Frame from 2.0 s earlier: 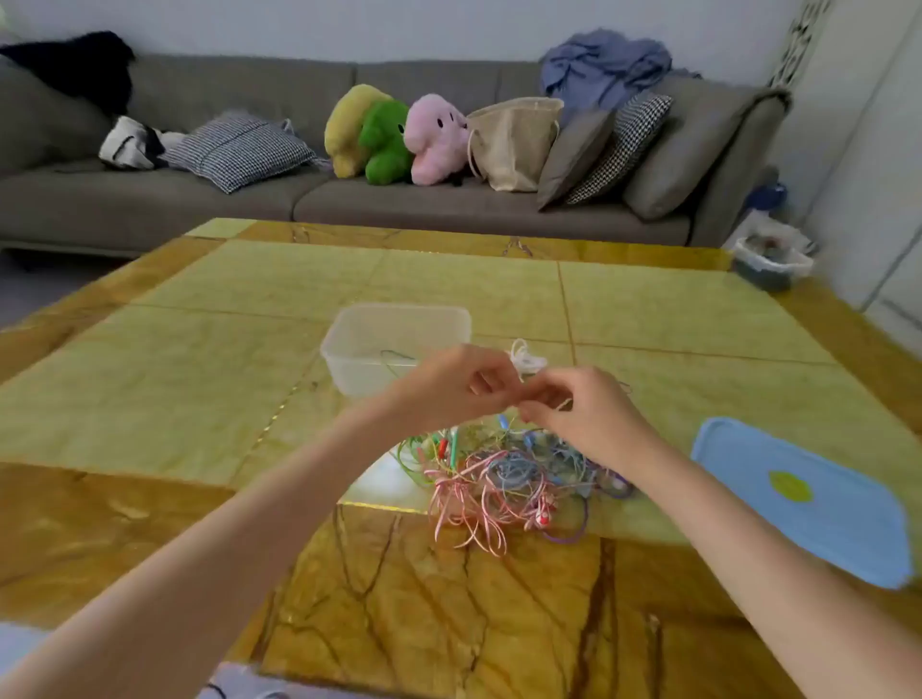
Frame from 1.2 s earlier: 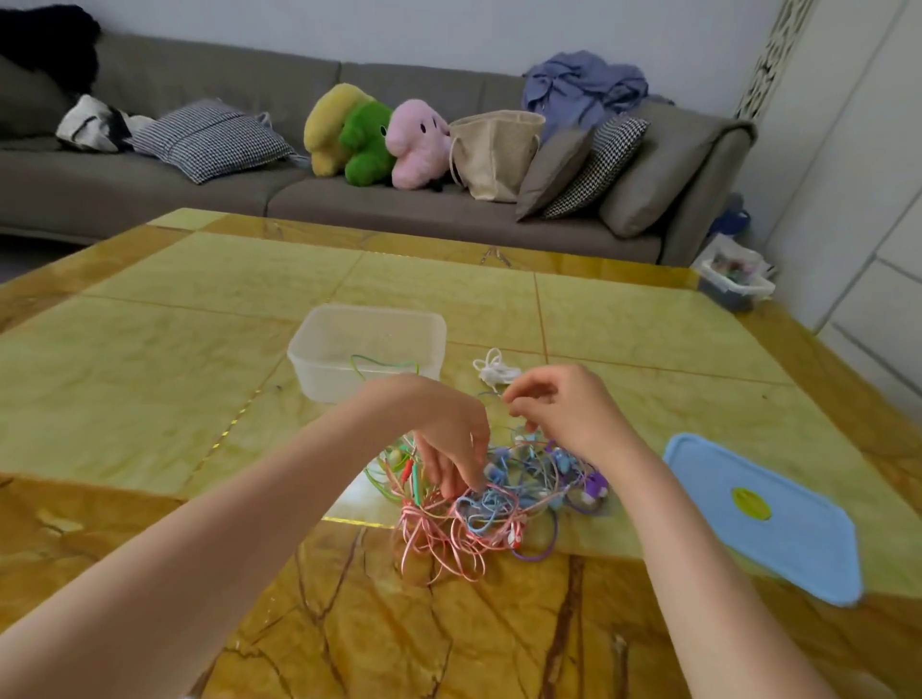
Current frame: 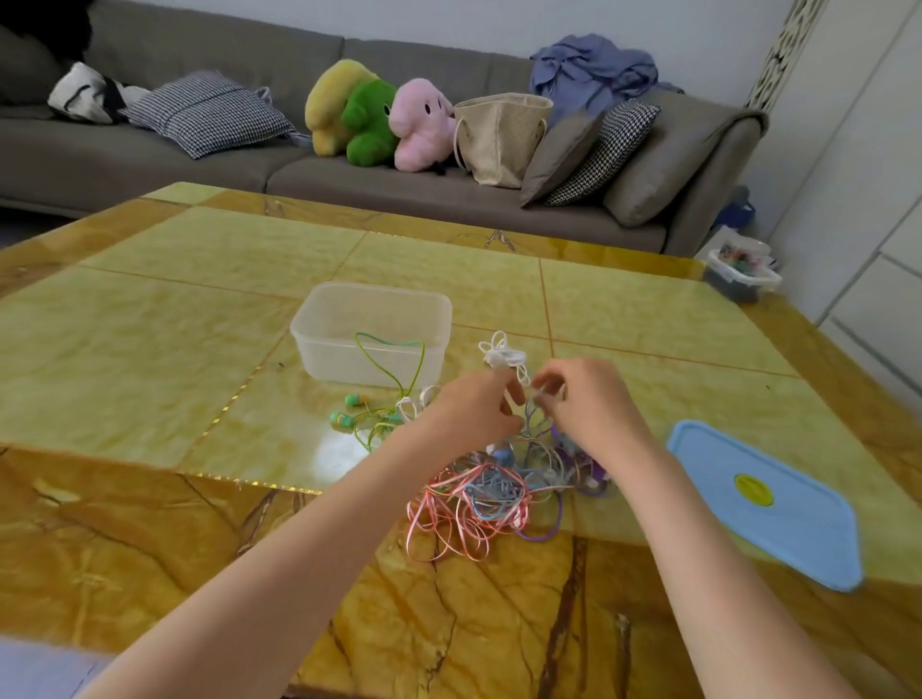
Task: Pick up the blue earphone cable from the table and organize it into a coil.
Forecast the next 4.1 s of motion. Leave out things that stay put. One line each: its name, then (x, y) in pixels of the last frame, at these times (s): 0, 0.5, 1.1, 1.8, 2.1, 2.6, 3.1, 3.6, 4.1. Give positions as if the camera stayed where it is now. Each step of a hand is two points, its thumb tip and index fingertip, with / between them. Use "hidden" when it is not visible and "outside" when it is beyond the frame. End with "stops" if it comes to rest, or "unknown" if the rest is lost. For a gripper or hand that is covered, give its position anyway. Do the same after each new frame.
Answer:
blue earphone cable: (527, 429) (564, 410) (474, 335) (510, 349) (503, 359) (532, 354) (542, 340) (588, 299) (520, 354)
purple earphone cable: (583, 461) (583, 461) (543, 413) (597, 407) (580, 426) (579, 443) (560, 417) stops
left hand: (518, 414)/(519, 395) (546, 393)/(559, 403) (450, 283)/(455, 291) (569, 321)/(548, 333) (510, 314)/(509, 349) (529, 341)/(532, 361) (505, 321)/(515, 315) (479, 291)/(489, 295) (520, 297)/(563, 292)
right hand: (533, 392)/(528, 383) (596, 318)/(588, 302) (576, 397)/(565, 373) (570, 355)/(588, 350) (580, 366)/(595, 377) (514, 360)/(519, 331) (617, 315)/(617, 323) (717, 286)/(706, 289) (559, 392)/(568, 357)

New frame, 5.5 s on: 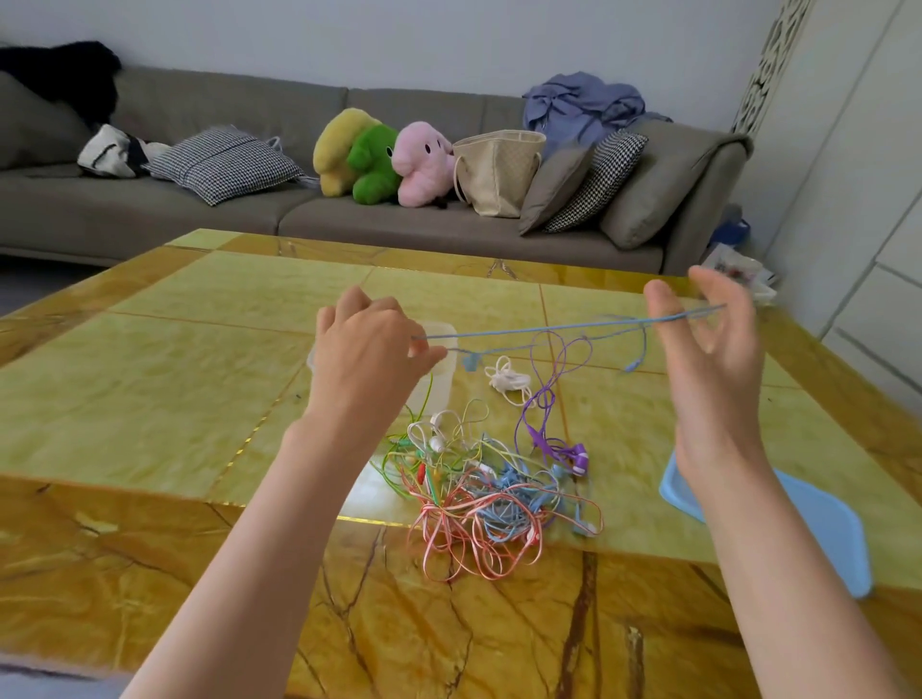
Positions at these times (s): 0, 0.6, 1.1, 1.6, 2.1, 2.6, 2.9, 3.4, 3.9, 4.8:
blue earphone cable: (555, 331) (510, 344) (448, 377) (502, 391) (510, 387) (497, 388) (511, 399) (522, 401) (510, 400) (525, 402)
left hand: (448, 333)/(421, 337) (405, 287)/(412, 299) (368, 295)/(364, 262) (499, 346)/(508, 277) (496, 344)/(477, 241) (465, 326)/(435, 250) (485, 342)/(522, 346) (524, 362)/(526, 371) (507, 356)/(505, 363) (498, 360)/(488, 362)
right hand: (653, 281)/(685, 261) (638, 341)/(606, 354) (615, 370)/(618, 394) (526, 348)/(513, 354) (535, 364)/(526, 389) (525, 380)/(523, 386) (547, 363)/(539, 373) (562, 358)/(554, 379) (531, 366)/(534, 373) (555, 347)/(554, 368)

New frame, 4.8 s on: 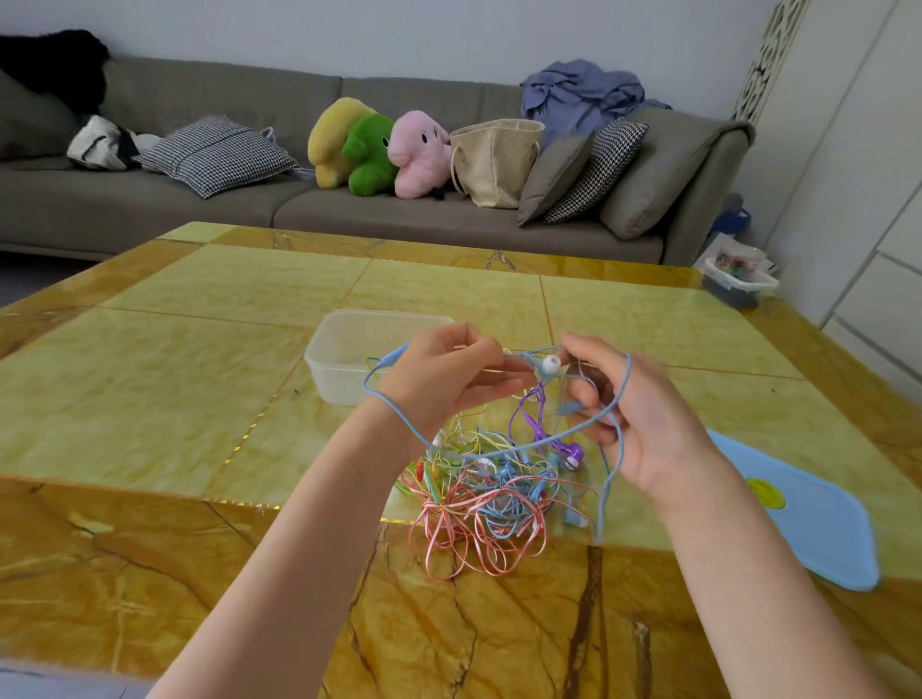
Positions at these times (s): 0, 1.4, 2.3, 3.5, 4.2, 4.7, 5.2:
blue earphone cable: (530, 396) (506, 407) (528, 377) (523, 400) (527, 406) (477, 395) (450, 384)
left hand: (501, 353)/(492, 355) (497, 331)/(494, 338) (450, 321)/(455, 318) (469, 331)/(483, 339) (515, 366)/(515, 393) (455, 318)/(454, 337) (435, 287)/(430, 303)
right hand: (560, 339)/(559, 362) (521, 363)/(518, 370) (587, 316)/(584, 321) (620, 323)/(614, 345) (607, 320)/(591, 342) (548, 377)/(601, 409) (541, 416)/(576, 399)

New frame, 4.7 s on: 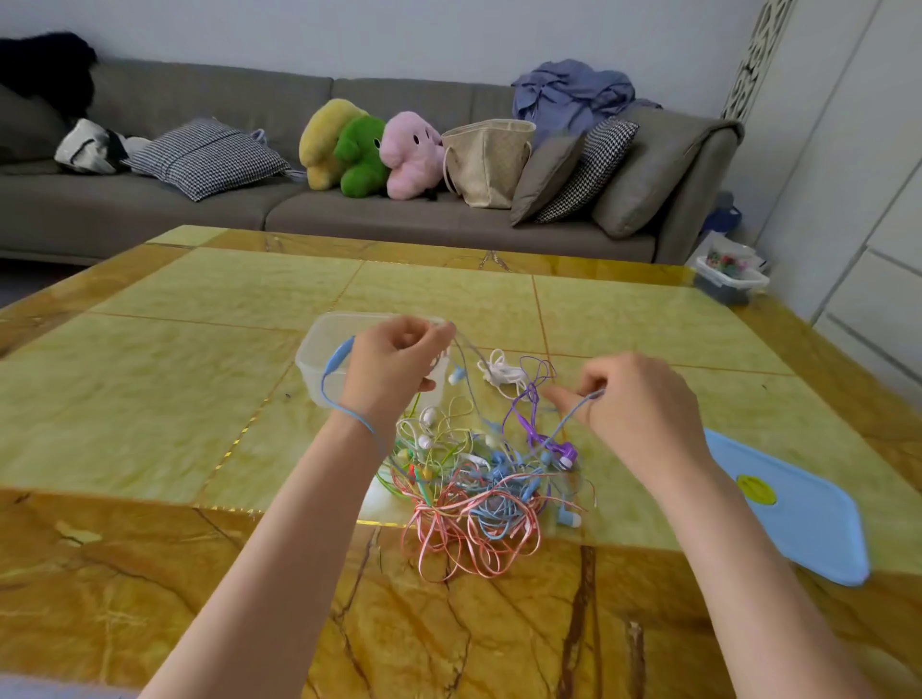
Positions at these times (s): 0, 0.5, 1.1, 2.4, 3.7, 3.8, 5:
blue earphone cable: (468, 396) (441, 386) (476, 383) (486, 381) (494, 445) (499, 447) (558, 423)
left hand: (445, 320)/(444, 339) (424, 289)/(419, 305) (491, 301)/(487, 317) (507, 345)/(519, 348) (555, 346)/(573, 394) (555, 340)/(558, 393) (530, 378)/(553, 396)
right hand: (539, 377)/(592, 408) (533, 416)/(568, 399) (489, 396)/(496, 402) (541, 337)/(544, 349) (534, 345)/(526, 345) (547, 343)/(529, 342) (578, 325)/(578, 351)

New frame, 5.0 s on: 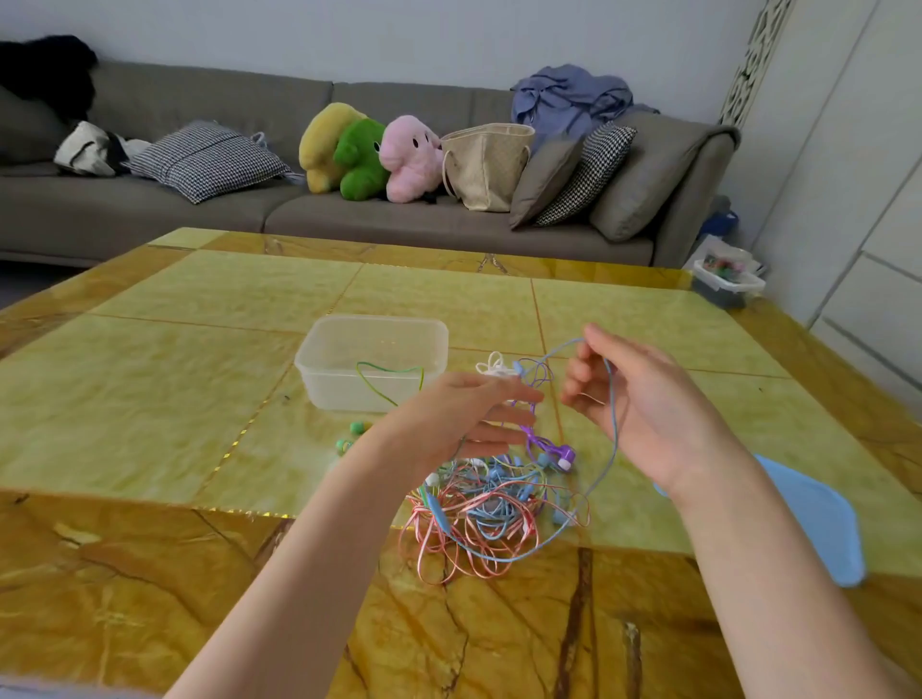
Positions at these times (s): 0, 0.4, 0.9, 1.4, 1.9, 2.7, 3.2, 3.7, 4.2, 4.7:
blue earphone cable: (555, 425) (474, 404) (531, 433) (491, 363) (519, 419) (463, 359) (492, 400) (488, 412) (463, 352) (505, 390)
left hand: (527, 380)/(550, 398) (457, 286)/(495, 266) (558, 407)/(592, 430) (469, 315)/(497, 307) (548, 369)/(609, 386) (444, 301)/(477, 287) (521, 360)/(581, 370) (515, 376)/(538, 400) (459, 303)/(491, 281) (520, 369)/(565, 377)
right hand: (575, 327)/(574, 354) (483, 433)/(465, 461) (558, 377)/(592, 399) (527, 404)/(476, 387) (503, 420)/(524, 443) (485, 408)/(481, 454) (538, 425)/(567, 449) (521, 385)/(501, 409) (469, 411)/(472, 455) (555, 379)/(531, 334)

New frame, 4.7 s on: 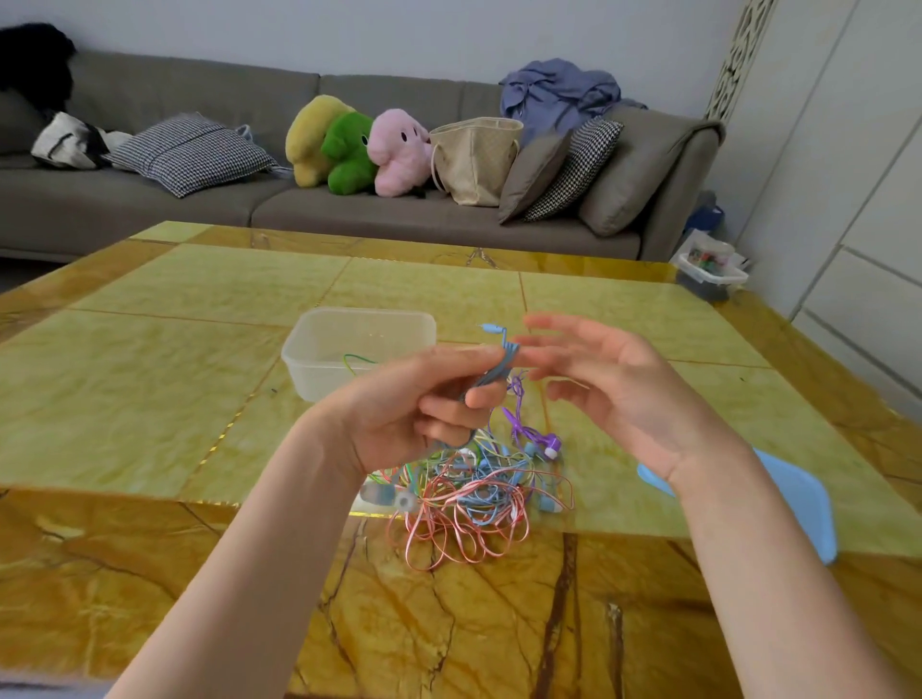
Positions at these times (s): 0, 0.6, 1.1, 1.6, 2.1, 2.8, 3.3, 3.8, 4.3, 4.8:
blue earphone cable: (490, 378) (514, 403) (538, 397) (538, 383) (511, 377) (532, 414) (463, 369) (422, 355) (428, 348) (438, 345)
small white cable tie: hidden hidden hidden hidden hidden hidden hidden (475, 350) (500, 354) (472, 350)
left hand: (504, 357)/(549, 365) (519, 373)/(533, 407) (551, 428)/(522, 438) (539, 381)/(552, 420) (512, 365)/(523, 380) (530, 399)/(564, 428) (463, 351)/(476, 360) (418, 335)/(436, 346) (422, 327)/(442, 331) (428, 334)/(450, 359)
right hand: (538, 366)/(516, 323) (526, 399)/(510, 377) (546, 370)/(537, 371) (557, 346)/(548, 339) (536, 345)/(523, 341) (530, 414)/(528, 409) (519, 338)/(518, 325) (483, 345)/(480, 347) (515, 345)/(509, 343) (482, 341)/(485, 330)

